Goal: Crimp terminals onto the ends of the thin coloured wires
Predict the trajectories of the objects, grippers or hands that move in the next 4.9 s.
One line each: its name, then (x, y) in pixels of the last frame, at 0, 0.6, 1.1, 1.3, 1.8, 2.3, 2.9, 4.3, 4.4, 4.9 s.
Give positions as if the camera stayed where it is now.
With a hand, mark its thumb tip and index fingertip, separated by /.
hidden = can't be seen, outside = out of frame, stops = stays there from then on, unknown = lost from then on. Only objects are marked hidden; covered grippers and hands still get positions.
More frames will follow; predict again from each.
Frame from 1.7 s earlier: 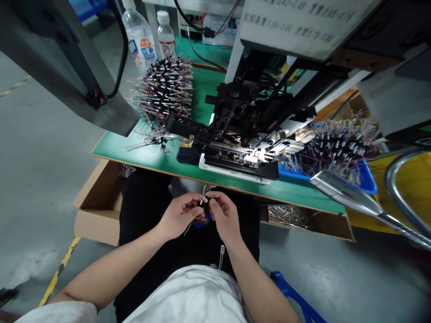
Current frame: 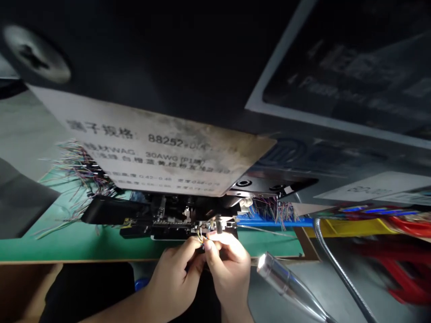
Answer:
left hand: (201, 254)/(209, 254) (198, 249)/(209, 245) (199, 252)/(210, 243) stops
right hand: (206, 240)/(207, 237) (208, 237)/(204, 234) (207, 239)/(206, 247) (208, 240)/(207, 248) (207, 238)/(203, 232) (207, 237)/(203, 237) (206, 238)/(202, 236) (208, 234)/(202, 235) (208, 235)/(203, 235) (207, 240)/(202, 239)

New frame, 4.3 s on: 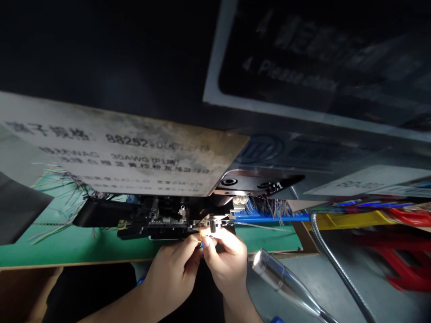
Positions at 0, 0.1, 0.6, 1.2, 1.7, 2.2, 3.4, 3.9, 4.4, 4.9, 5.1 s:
right hand: (204, 233)/(198, 233) (204, 234)/(199, 234) (204, 238)/(198, 238) (204, 236)/(197, 235) (202, 236)/(201, 238) (206, 238)/(205, 246) (202, 237)/(202, 238) (206, 237)/(202, 240) (206, 235)/(200, 238) (203, 237)/(201, 238) (201, 238)/(204, 247)

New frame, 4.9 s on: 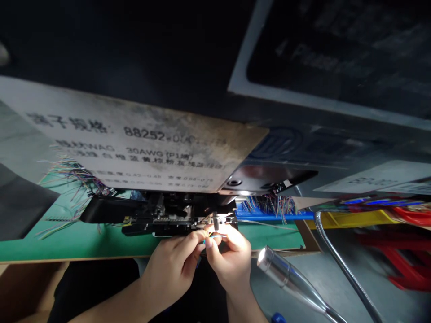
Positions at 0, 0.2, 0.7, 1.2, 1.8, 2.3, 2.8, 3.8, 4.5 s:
black-sleeved cable with thin coloured wires: (204, 241) (203, 241) (205, 242) (202, 239) (202, 239) (203, 241) (202, 240) (202, 241) (208, 267)
left hand: (197, 244)/(210, 238) (198, 244)/(210, 242) (206, 250)/(212, 246) (198, 245)/(206, 250) (196, 243)/(204, 247) (197, 244)/(208, 245) (196, 243)/(209, 239) (197, 243)/(209, 239) (207, 274)/(215, 263)
right hand: (207, 234)/(204, 235) (205, 235)/(208, 244) (208, 236)/(210, 246) (206, 235)/(202, 235) (206, 233)/(204, 235) (208, 235)/(205, 241) (206, 232)/(202, 236) (205, 235)/(204, 244) (203, 281)/(206, 285)

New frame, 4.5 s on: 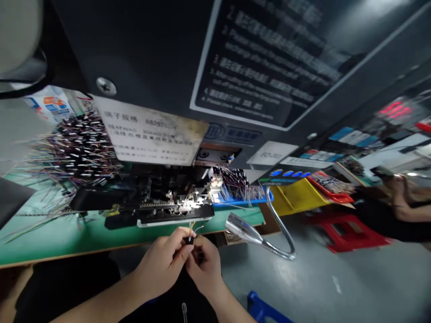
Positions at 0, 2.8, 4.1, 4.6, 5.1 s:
black-sleeved cable with thin coloured wires: hidden (61, 275) (136, 300) (126, 299) (131, 293)
left hand: (189, 244)/(195, 235) (46, 300)/(47, 296) (126, 313)/(137, 295) (134, 292)/(139, 294) (138, 288)/(144, 284)
right hand: (186, 253)/(189, 255) (122, 312)/(120, 289) (134, 301)/(143, 306) (137, 281)/(141, 284) (146, 281)/(150, 289)

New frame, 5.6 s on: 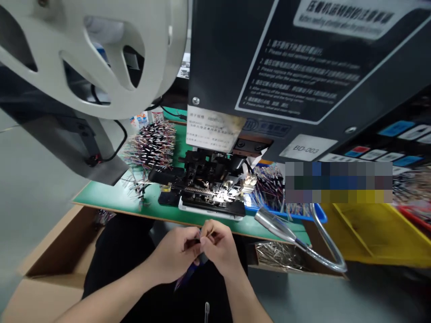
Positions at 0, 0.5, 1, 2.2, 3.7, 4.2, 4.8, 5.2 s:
black-sleeved cable with thin coloured wires: (197, 244) (219, 212) (217, 207) stops
left hand: (209, 245)/(205, 252) (223, 215)/(221, 216) (216, 214)/(221, 214) (215, 212)/(223, 211) (218, 213)/(222, 215) (217, 213)/(224, 211) (214, 211)/(219, 214) (213, 211)/(219, 213)
right hand: (199, 237)/(206, 243) (222, 204)/(221, 207) (221, 202)/(222, 200) (222, 202)/(220, 199) (222, 202)/(224, 209) (223, 200)/(224, 209) (222, 200)/(219, 199) (221, 200)/(221, 202)

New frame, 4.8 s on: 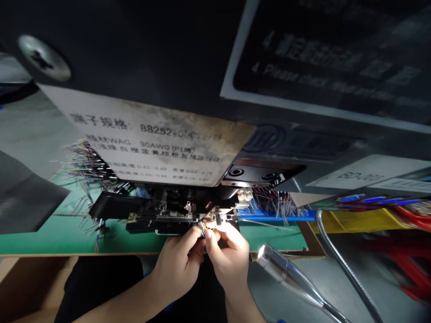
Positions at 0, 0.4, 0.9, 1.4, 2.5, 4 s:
right hand: (208, 230)/(204, 228) (207, 229)/(207, 232) (207, 233)/(210, 241) (206, 232)/(204, 229) (207, 230)/(211, 234) (207, 233)/(214, 252)

